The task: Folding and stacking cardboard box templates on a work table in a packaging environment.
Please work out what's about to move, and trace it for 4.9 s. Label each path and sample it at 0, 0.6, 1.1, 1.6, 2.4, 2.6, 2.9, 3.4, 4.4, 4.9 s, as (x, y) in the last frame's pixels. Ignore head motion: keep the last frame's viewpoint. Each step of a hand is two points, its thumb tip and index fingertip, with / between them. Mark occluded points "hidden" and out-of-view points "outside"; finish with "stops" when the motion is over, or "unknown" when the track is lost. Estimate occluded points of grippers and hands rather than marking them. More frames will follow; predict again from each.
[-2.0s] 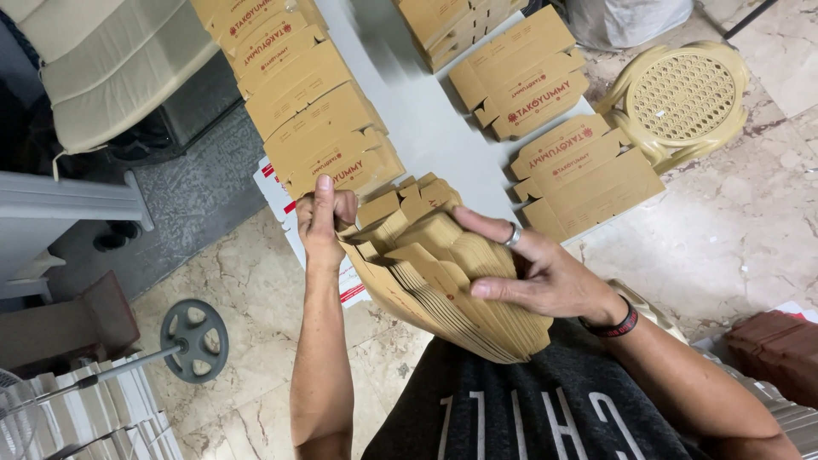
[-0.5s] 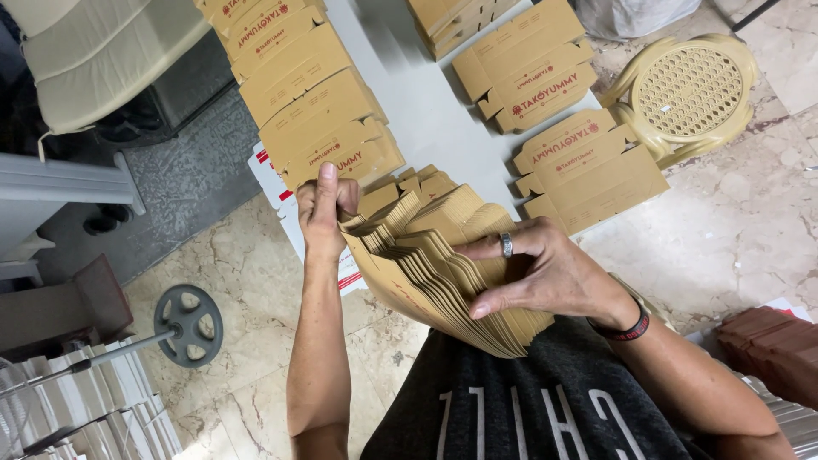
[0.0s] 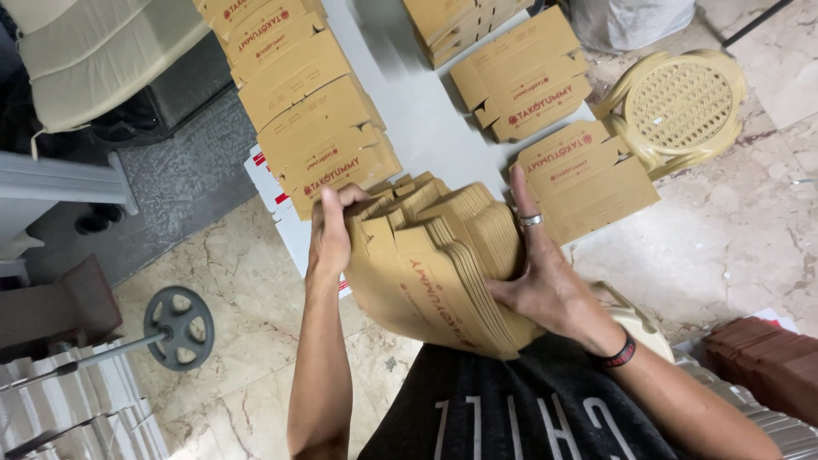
bundle of brown Takoyummy box templates: (460, 266) (481, 273) (641, 201) (616, 253) (589, 197) (576, 189) (601, 201) (598, 182) (581, 166) (596, 180)
thin bunch of brown Takoyummy box templates: (403, 291) (424, 318) (411, 284) (416, 245) stops
left hand: (323, 191)/(373, 210) (369, 259)/(396, 230) (363, 239)/(351, 262) (451, 220)/(438, 188) (566, 207)/(531, 207) (564, 203)/(516, 208) (563, 216)/(524, 214) (564, 212)/(530, 197) (539, 209)/(511, 190) (561, 220)/(539, 203)
right hand: (478, 285)/(503, 170) (488, 252)/(485, 236) (695, 196)/(694, 168) (628, 237)/(630, 163) (638, 163)/(635, 131) (606, 167)/(626, 137) (651, 180)/(646, 177) (661, 180)/(662, 149) (640, 165)/(637, 150) (666, 154)/(651, 141)

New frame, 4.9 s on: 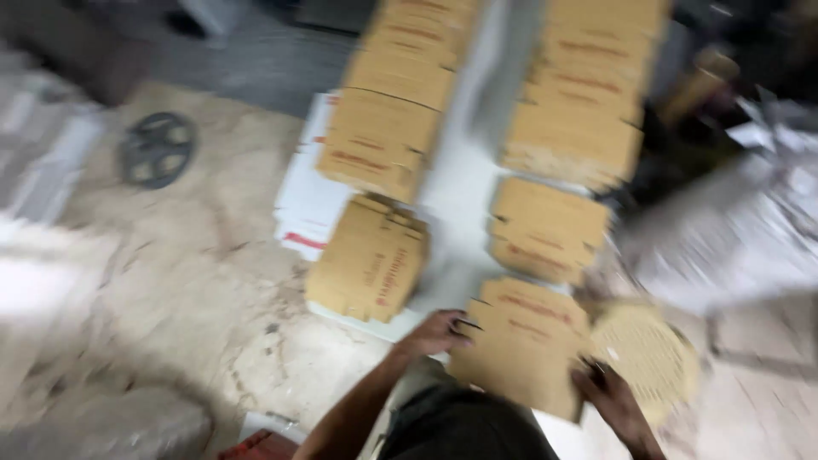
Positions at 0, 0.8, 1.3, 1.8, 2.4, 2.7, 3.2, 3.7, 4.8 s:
bundle of brown Takoyummy box templates: (524, 345) (518, 213) (549, 251) (554, 242) (553, 241) (547, 247) (547, 241) (555, 240) (555, 240)
left hand: (472, 345)/(473, 320) (503, 258)/(501, 242) (515, 246)/(504, 230) (522, 233)/(506, 215) (517, 215)/(520, 201) (593, 206)/(574, 198) (589, 206)/(569, 193) (479, 413)/(492, 412) unknown

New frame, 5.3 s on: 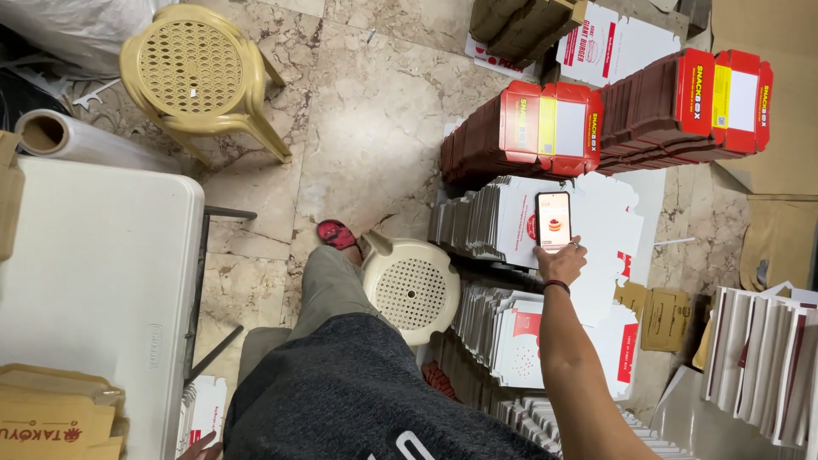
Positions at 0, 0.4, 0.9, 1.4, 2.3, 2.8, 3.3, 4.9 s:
thick bundle of brown Takoyummy box templates: hidden hidden (60, 444) (60, 441) outside outside (31, 349) hidden
white round plastic stool: (412, 293) (412, 293) hidden hidden hidden hidden hidden (319, 407)
right hand: (538, 250)/(579, 239) (537, 251)/(576, 243) (388, 207)/(380, 215) (59, 410)/(88, 375) outside/(17, 428) outside (56, 321)/(50, 292) unknown

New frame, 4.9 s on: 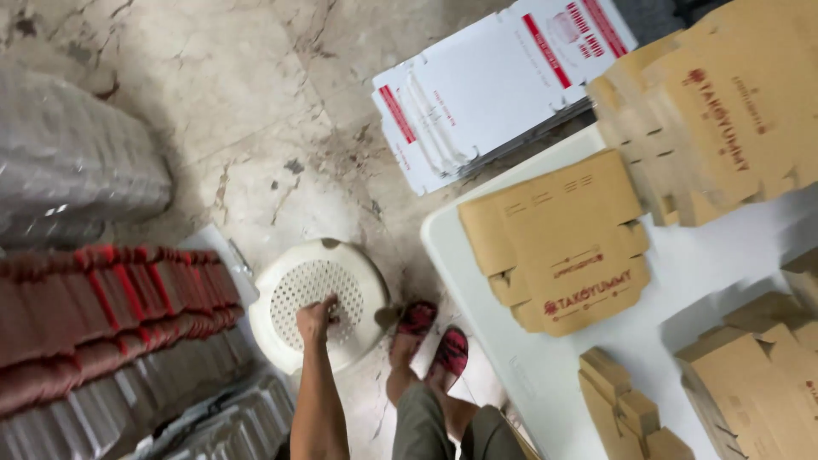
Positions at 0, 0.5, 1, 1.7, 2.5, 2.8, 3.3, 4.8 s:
thick bundle of brown Takoyummy box templates: hidden hidden (635, 459) outside outside outside outside outside
white round plastic stool: (317, 307) (367, 151) (375, 157) stops
left hand: (336, 296)/(332, 310) (386, 149)/(377, 159) (497, 289)/(512, 254) outside outside outside outside outside/(704, 446)

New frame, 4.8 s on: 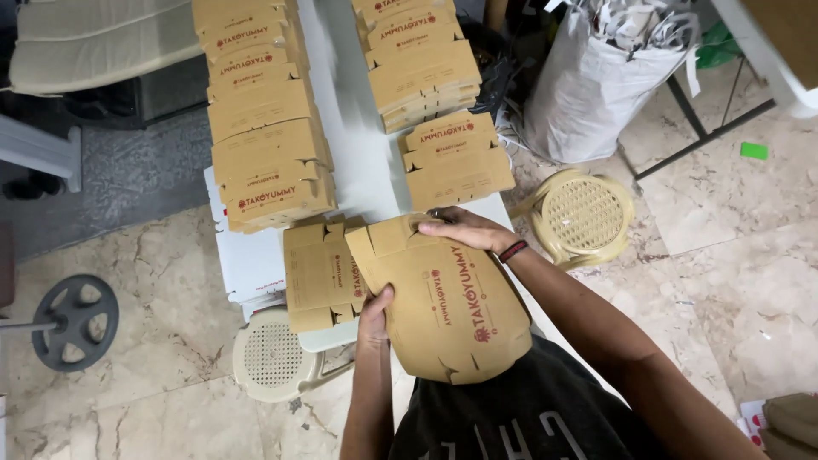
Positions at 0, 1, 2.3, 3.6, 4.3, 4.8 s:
thick bundle of brown Takoyummy box templates: (445, 300) (421, 353) (463, 382) (460, 334) (373, 339) (323, 357)
left hand: (394, 287)/(391, 263) (346, 238)/(367, 264) (340, 266)/(358, 309) (349, 246)/(356, 288) (294, 247)/(295, 284) (261, 255)/(255, 292)
right hand: (421, 227)/(434, 219) (367, 305)/(390, 291) (547, 411)/(511, 380) (512, 331)/(502, 279) (395, 347)/(414, 344) (342, 362)/(334, 328)

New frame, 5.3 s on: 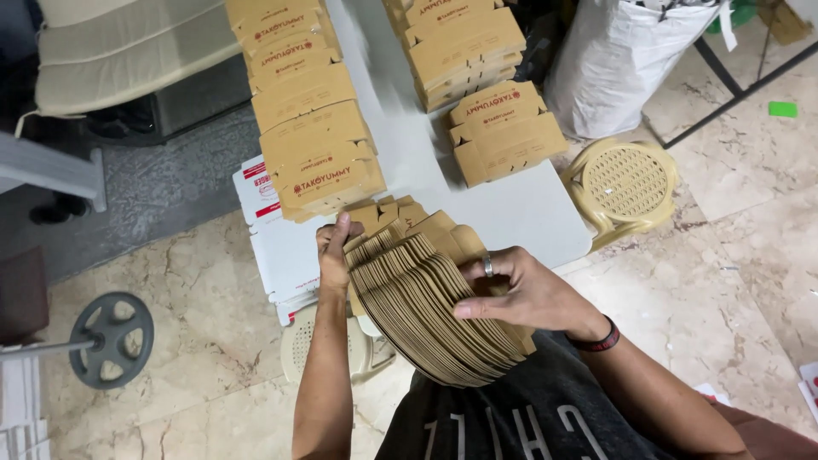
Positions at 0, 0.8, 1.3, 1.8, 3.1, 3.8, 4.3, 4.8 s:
thick bundle of brown Takoyummy box templates: (437, 302) (490, 339) (489, 375) (463, 397) (528, 410) (527, 414) (520, 409) (519, 401)
left hand: (345, 215)/(347, 241) (369, 269)/(373, 309) (363, 300)/(374, 341) (359, 295)/(361, 327) (393, 298)/(393, 331) (395, 301)/(411, 314) (400, 296)/(415, 311) (400, 296)/(414, 320)
right hand: (454, 313)/(448, 296) (536, 338)/(508, 312) (530, 352)/(487, 292) (506, 377)/(477, 376) (594, 431)/(561, 398) outside/(552, 404) outside/(546, 394) (581, 427)/(547, 386)

